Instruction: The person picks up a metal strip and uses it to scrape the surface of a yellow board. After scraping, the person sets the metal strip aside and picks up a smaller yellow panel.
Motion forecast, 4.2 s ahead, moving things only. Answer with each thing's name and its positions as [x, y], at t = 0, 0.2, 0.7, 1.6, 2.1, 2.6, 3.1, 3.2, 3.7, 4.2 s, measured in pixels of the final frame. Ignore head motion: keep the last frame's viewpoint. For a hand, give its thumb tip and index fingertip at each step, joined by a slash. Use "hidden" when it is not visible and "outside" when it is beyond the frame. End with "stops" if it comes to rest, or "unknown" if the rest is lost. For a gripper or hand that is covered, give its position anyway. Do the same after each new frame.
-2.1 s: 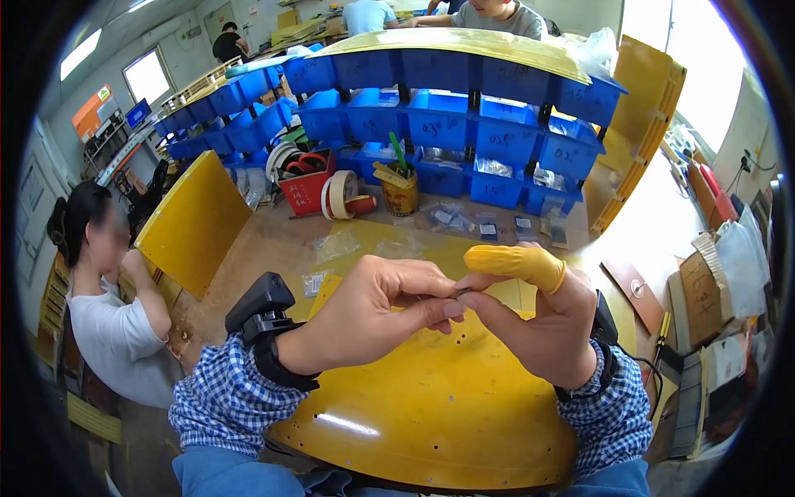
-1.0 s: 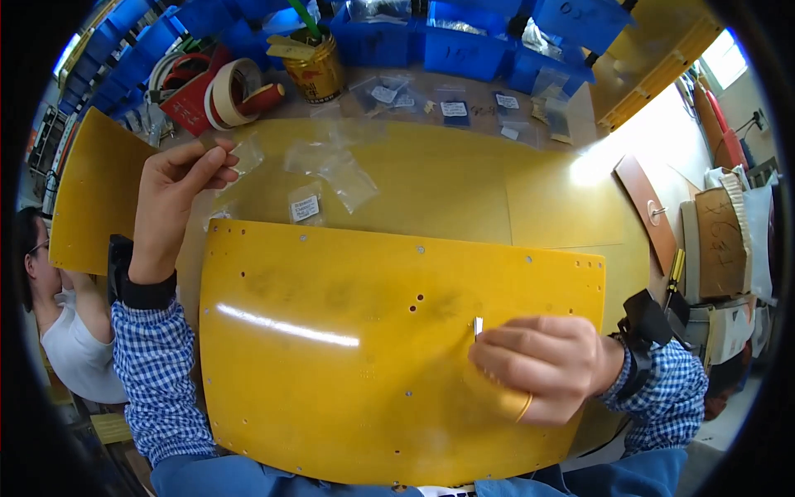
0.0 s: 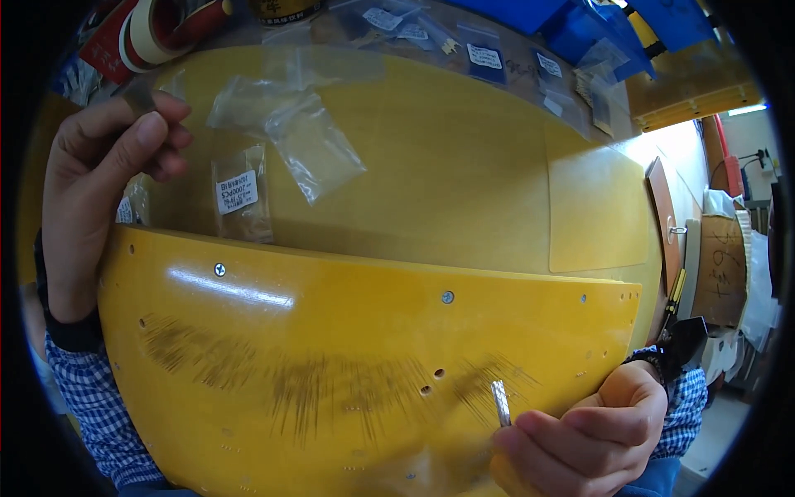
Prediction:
thin silvery bundle of metal pins: [501, 404] [503, 418] [489, 401] [501, 418] [497, 395] [486, 422] [491, 409] [491, 398] [492, 408] [504, 433]
right hand: [536, 464]/[523, 449] [533, 479]/[532, 459] [518, 476]/[505, 460] [527, 486]/[524, 473] [522, 467]/[505, 460] [523, 491]/[523, 470] [518, 469]/[500, 465] [518, 460]/[498, 456] [523, 473]/[508, 467] [542, 487]/[531, 477]

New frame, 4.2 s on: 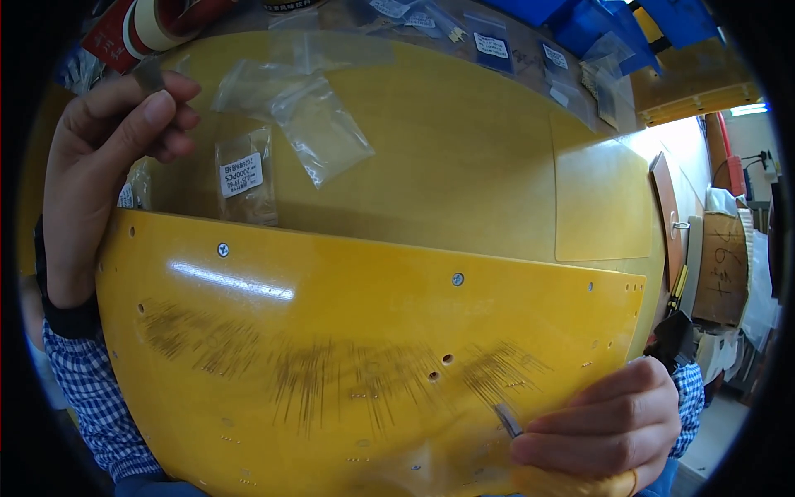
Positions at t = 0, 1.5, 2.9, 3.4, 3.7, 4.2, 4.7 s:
wide dark bundle of metal pins: [149, 77] [146, 87] [133, 87] [142, 88] stops
thin silvery bundle of metal pins: [508, 420] [527, 366] [541, 338] [540, 334] [543, 349] [545, 337] [528, 368]
right hand: [545, 477]/[534, 465] [558, 413]/[545, 422] [564, 394]/[549, 399] [561, 388]/[552, 397] [561, 396]/[546, 409] [563, 394]/[549, 406] [562, 421]/[551, 425]

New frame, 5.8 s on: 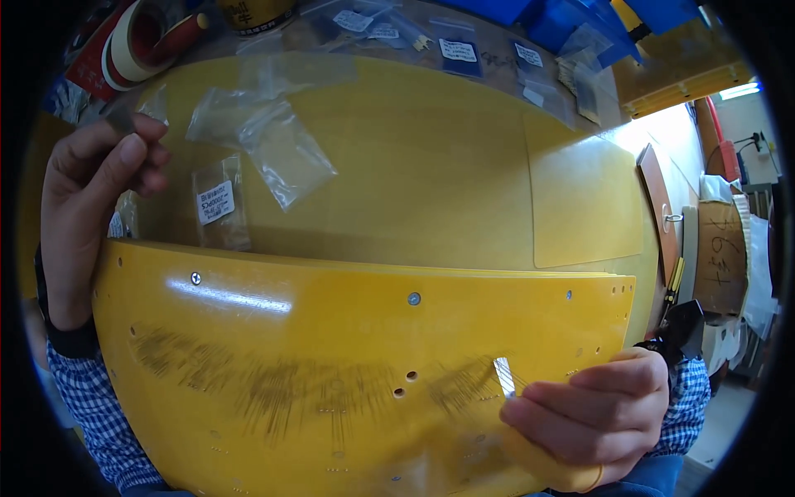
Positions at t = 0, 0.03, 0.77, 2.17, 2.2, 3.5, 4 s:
thin silvery bundle of metal pins: [504, 378] [505, 377] [514, 392] [522, 388] [522, 388] [525, 353] [535, 376]
right hand: [539, 426]/[524, 435] [538, 423]/[523, 433] [561, 469]/[552, 444] [552, 422]/[545, 425] [552, 427]/[545, 430] [551, 398]/[537, 413] [567, 417]/[552, 423]

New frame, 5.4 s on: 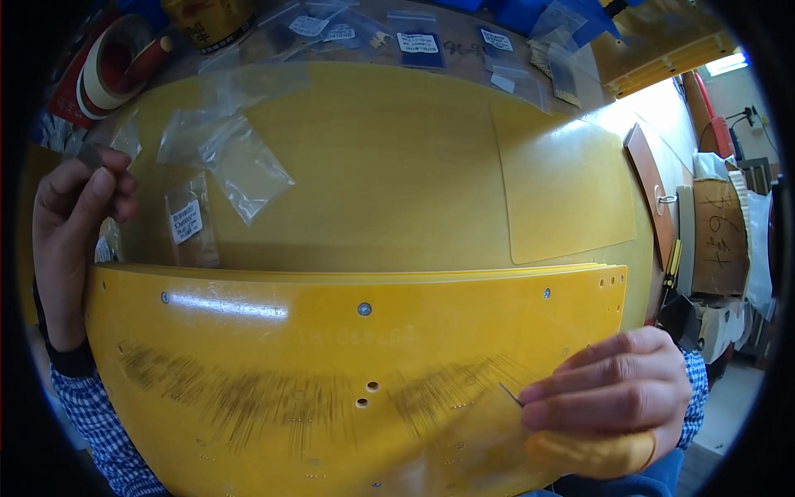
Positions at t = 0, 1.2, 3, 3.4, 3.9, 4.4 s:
thin silvery bundle of metal pins: [511, 395] [513, 374] [510, 386] [511, 364] [509, 372] [504, 370]
right hand: [547, 440]/[536, 439] [543, 439]/[528, 434] [544, 434]/[527, 435] [540, 412]/[521, 422] [529, 433]/[514, 433] [531, 407]/[516, 421]

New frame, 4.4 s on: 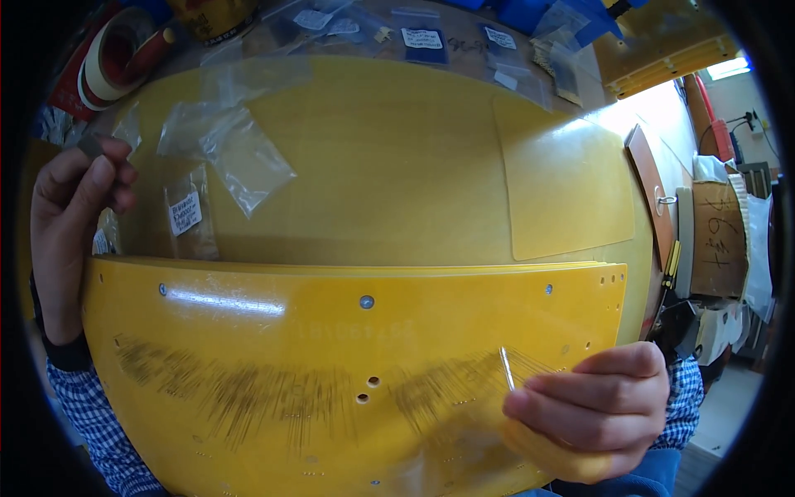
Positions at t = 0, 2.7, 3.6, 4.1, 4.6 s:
thin silvery bundle of metal pins: [507, 369] [510, 388] [507, 388] [509, 369] [516, 395]
right hand: [533, 407]/[518, 421] [541, 449]/[525, 443] [529, 439]/[521, 442] [532, 420]/[518, 428] [538, 466]/[525, 461]

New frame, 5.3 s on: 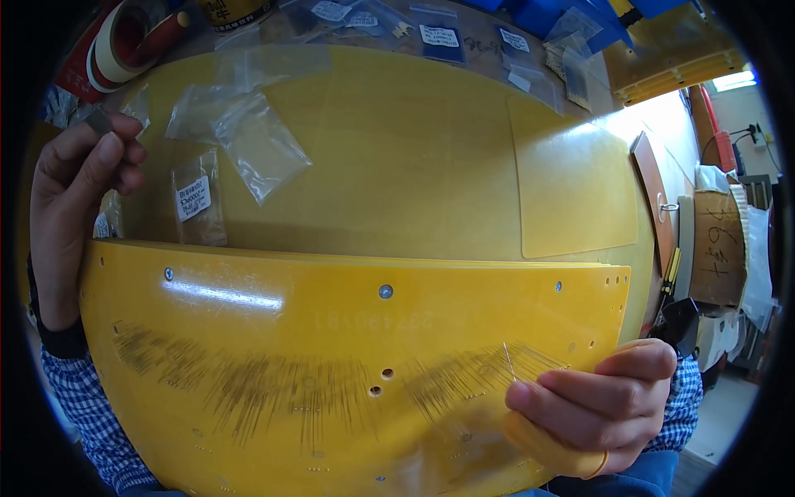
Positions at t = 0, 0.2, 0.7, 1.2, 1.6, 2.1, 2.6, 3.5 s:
thin silvery bundle of metal pins: [509, 363] [505, 387] [507, 373] [509, 387] [516, 379] [504, 373] [507, 380] hidden
right hand: [532, 407]/[521, 419] [526, 419]/[515, 430] [522, 421]/[511, 428] [528, 421]/[516, 432] [534, 415]/[526, 422] [539, 442]/[524, 430] [529, 413]/[515, 424] unknown

